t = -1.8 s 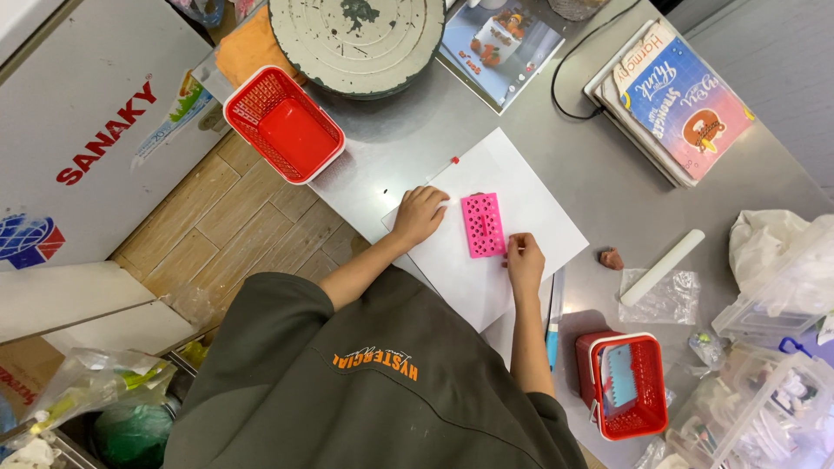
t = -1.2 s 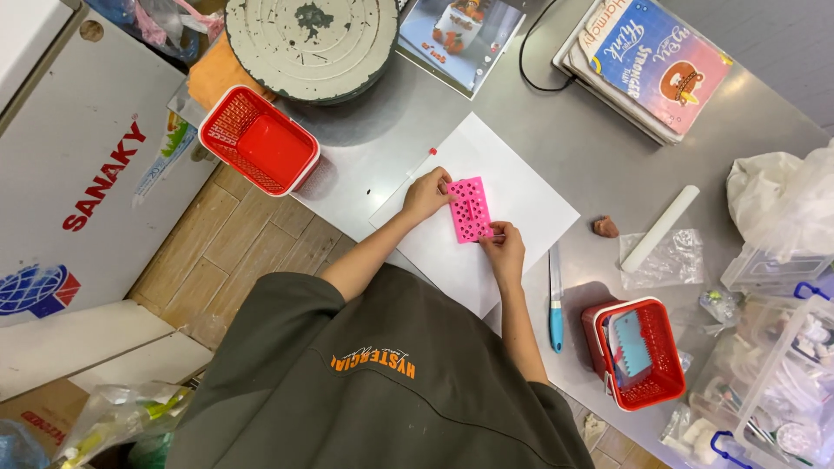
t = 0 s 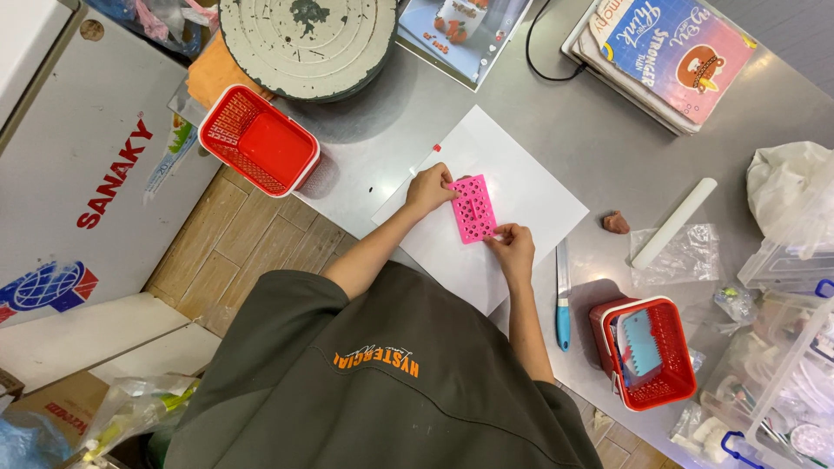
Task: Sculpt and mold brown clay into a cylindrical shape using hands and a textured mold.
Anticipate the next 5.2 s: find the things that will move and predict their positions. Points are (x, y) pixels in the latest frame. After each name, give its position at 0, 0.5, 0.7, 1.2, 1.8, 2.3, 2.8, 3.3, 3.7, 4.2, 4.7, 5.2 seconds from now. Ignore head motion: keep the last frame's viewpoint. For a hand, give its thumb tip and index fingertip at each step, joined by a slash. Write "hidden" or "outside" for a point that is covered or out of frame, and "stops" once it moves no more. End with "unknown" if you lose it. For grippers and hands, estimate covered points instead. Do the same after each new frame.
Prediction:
pink textured mold: (473, 208) (470, 209) (468, 206) (470, 204) (473, 187) (462, 200) (564, 247) (623, 299) stops
main piece of brown clay: hidden hidden hidden hidden hidden hidden (474, 200) (481, 206) (480, 204) (539, 225) (549, 232) (553, 230)
left hand: (457, 197)/(447, 184) (458, 197)/(447, 183) (461, 195)/(454, 179) (475, 198)/(476, 190) (472, 198)/(476, 188) (456, 172)/(457, 161) (451, 203)/(452, 190) (469, 189)/(482, 167) (479, 185)/(482, 180) (562, 205)/(566, 182) (567, 222)/(576, 208) (527, 214)/(570, 211)
right hand: (486, 237)/(498, 232) (468, 207)/(483, 217) (470, 205)/(478, 211) (473, 212)/(476, 210) (468, 215)/(472, 209) (471, 205)/(475, 205) (573, 238)/(579, 245) (515, 254)/(536, 245) (516, 235)/(531, 229) (561, 215)/(529, 197) (571, 222)/(557, 205) (568, 224)/(568, 200)

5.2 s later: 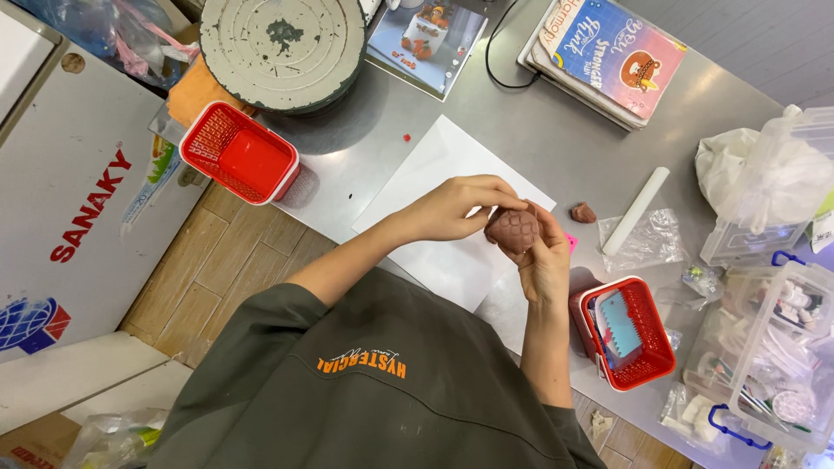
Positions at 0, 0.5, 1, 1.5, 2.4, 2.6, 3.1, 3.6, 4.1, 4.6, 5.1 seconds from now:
main piece of brown clay: (512, 229) (489, 237) (481, 218) (482, 240) (478, 250) (485, 245) (484, 249) (495, 237) (504, 232) (510, 241) (510, 254)
small brown clay piece: hidden hidden (497, 245) (504, 210) hidden hidden hidden hidden hidden hidden hidden
left hand: (485, 215)/(523, 208) (500, 218)/(513, 214) (475, 215)/(487, 195) (494, 214)/(501, 217) (498, 229)/(507, 224) (498, 232)/(509, 210) (503, 230)/(508, 224) (501, 239)/(507, 216) (502, 240)/(511, 222) (504, 257)/(519, 222) (504, 271)/(518, 245)
right hand: (527, 223)/(525, 202) (523, 224)/(531, 203) (490, 244)/(496, 240) (510, 223)/(518, 214) (501, 237)/(504, 234) (510, 244)/(524, 222) (502, 243)/(511, 231) (503, 250)/(518, 227) (529, 242)/(530, 224) (506, 264)/(531, 233) (501, 273)/(533, 247)

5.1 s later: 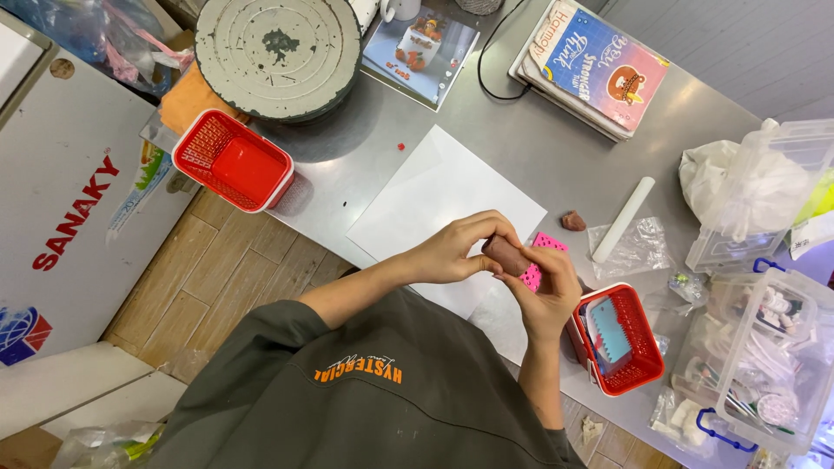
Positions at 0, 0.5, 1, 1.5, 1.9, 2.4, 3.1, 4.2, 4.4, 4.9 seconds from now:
main piece of brown clay: (506, 255) (511, 250) (512, 250) (508, 235) (465, 214) (454, 216) (468, 231) (499, 215) stops
left hand: (501, 273)/(514, 247) (506, 251)/(519, 214) (504, 269)/(519, 228) (502, 243)/(508, 219) (465, 220)/(477, 199) (456, 229)/(464, 207) (468, 227)/(469, 196) (482, 233)/(509, 196) (488, 233)/(509, 187) (486, 232)/(508, 198)
right hand: (497, 274)/(528, 249) (502, 261)/(524, 244) (511, 264)/(549, 237) (519, 240)/(522, 220) (517, 231)/(506, 223) (467, 241)/(469, 227) (480, 235)/(473, 227) (511, 224)/(494, 206) (509, 223)/(493, 207) (494, 226)/(486, 211)

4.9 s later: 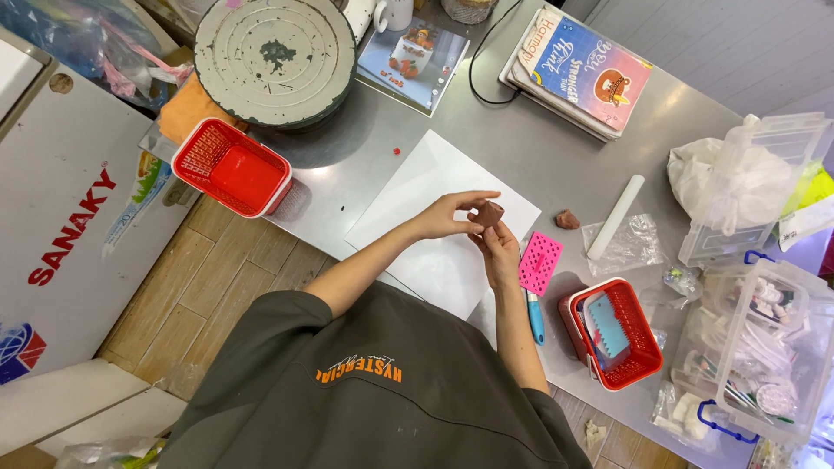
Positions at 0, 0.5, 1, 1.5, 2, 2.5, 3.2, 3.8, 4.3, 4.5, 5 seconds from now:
main piece of brown clay: (489, 214) (461, 199) (433, 192) (460, 235) (454, 239) (446, 237) (443, 244) (468, 237) (488, 236) (494, 237) (492, 226)
small brown clay piece: hidden hidden hidden hidden hidden (463, 219) (465, 193) (468, 172) stops
left hand: (481, 230)/(501, 196) (460, 203)/(464, 173) (442, 200)/(441, 186) (457, 230)/(459, 231) (439, 250)/(436, 252) (420, 279)/(440, 257) (460, 223)/(471, 220) (469, 233)/(466, 227) (469, 268)/(465, 265) (479, 278)/(476, 271) (483, 256)/(483, 257)
right hand: (489, 225)/(480, 211) (493, 217)/(484, 215) (482, 225)/(473, 220) (473, 228)/(468, 214) (469, 225)/(468, 225) (463, 219)/(474, 232) (470, 250)/(471, 246) (486, 245)/(470, 243) (516, 225)/(501, 202) (537, 228)/(514, 195) (539, 235)/(509, 200)

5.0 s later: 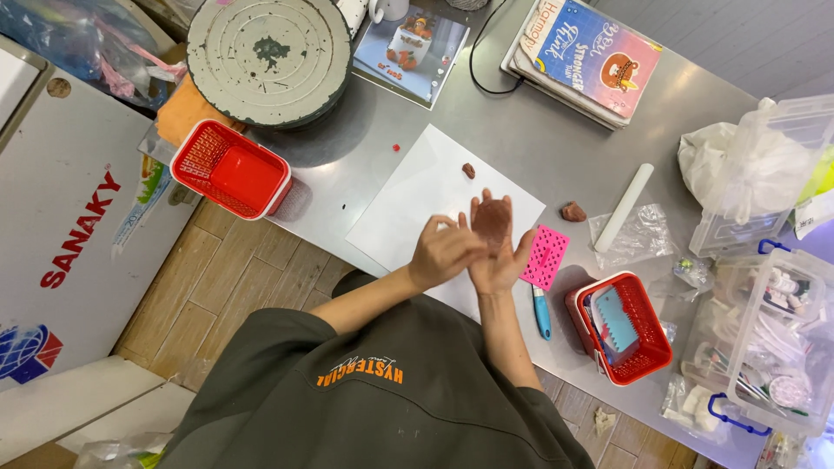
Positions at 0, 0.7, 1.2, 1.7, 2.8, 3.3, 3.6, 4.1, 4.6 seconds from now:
main piece of brown clay: (491, 224) (464, 226) (447, 228) (417, 196) (420, 188) hidden hidden hidden (435, 228)
left hand: (482, 255)/(482, 256) (441, 244)/(438, 224) (438, 197)/(468, 207) (418, 187)/(438, 198) (425, 159)/(431, 183) (458, 203)/(506, 209) (472, 240)/(525, 237) (469, 202)/(489, 198) (429, 179)/(438, 220)
right hand: (540, 232)/(509, 196) (539, 211)/(517, 227) (440, 239)/(454, 214) (465, 192)/(471, 178) (456, 228)/(459, 218) (480, 231)/(493, 210) (538, 213)/(531, 229) (467, 254)/(474, 214) (493, 267)/(501, 255)

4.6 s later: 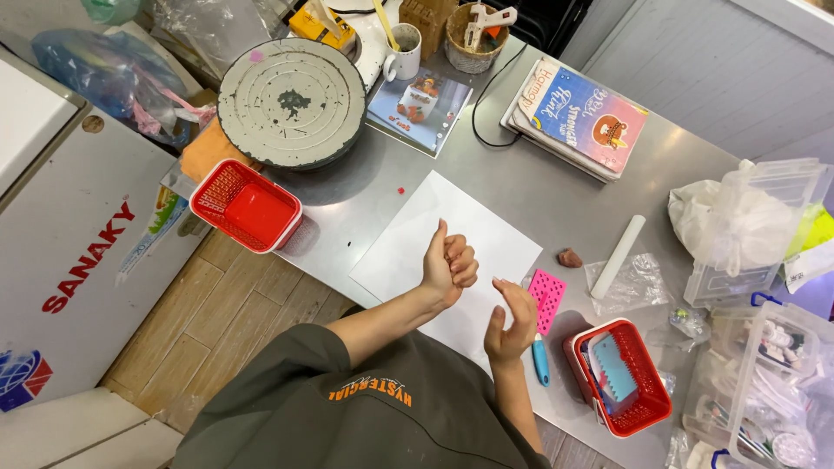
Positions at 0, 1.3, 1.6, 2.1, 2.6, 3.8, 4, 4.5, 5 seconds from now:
main piece of brown clay: (451, 261) hidden hidden (471, 268) stops
brown clay lump: (568, 258) (568, 258) (560, 259) (509, 274) (517, 283) (579, 277) (554, 294) (533, 298) (535, 300)
left hand: (440, 218)/(447, 256) (454, 223)/(459, 239) (432, 242)/(431, 268) (502, 291)/(519, 248) (503, 284)/(518, 269) (516, 388)/(519, 412) (519, 310)/(518, 292) (522, 298)/(539, 282) (529, 313)/(505, 318)
right hand: (500, 301)/(508, 290) (537, 269)/(559, 249) (552, 263)/(567, 254) (498, 284)/(513, 270) (496, 297)/(517, 271) (595, 264)/(572, 282) (579, 288)/(543, 290) (530, 295)/(520, 293) (553, 292)/(528, 292)

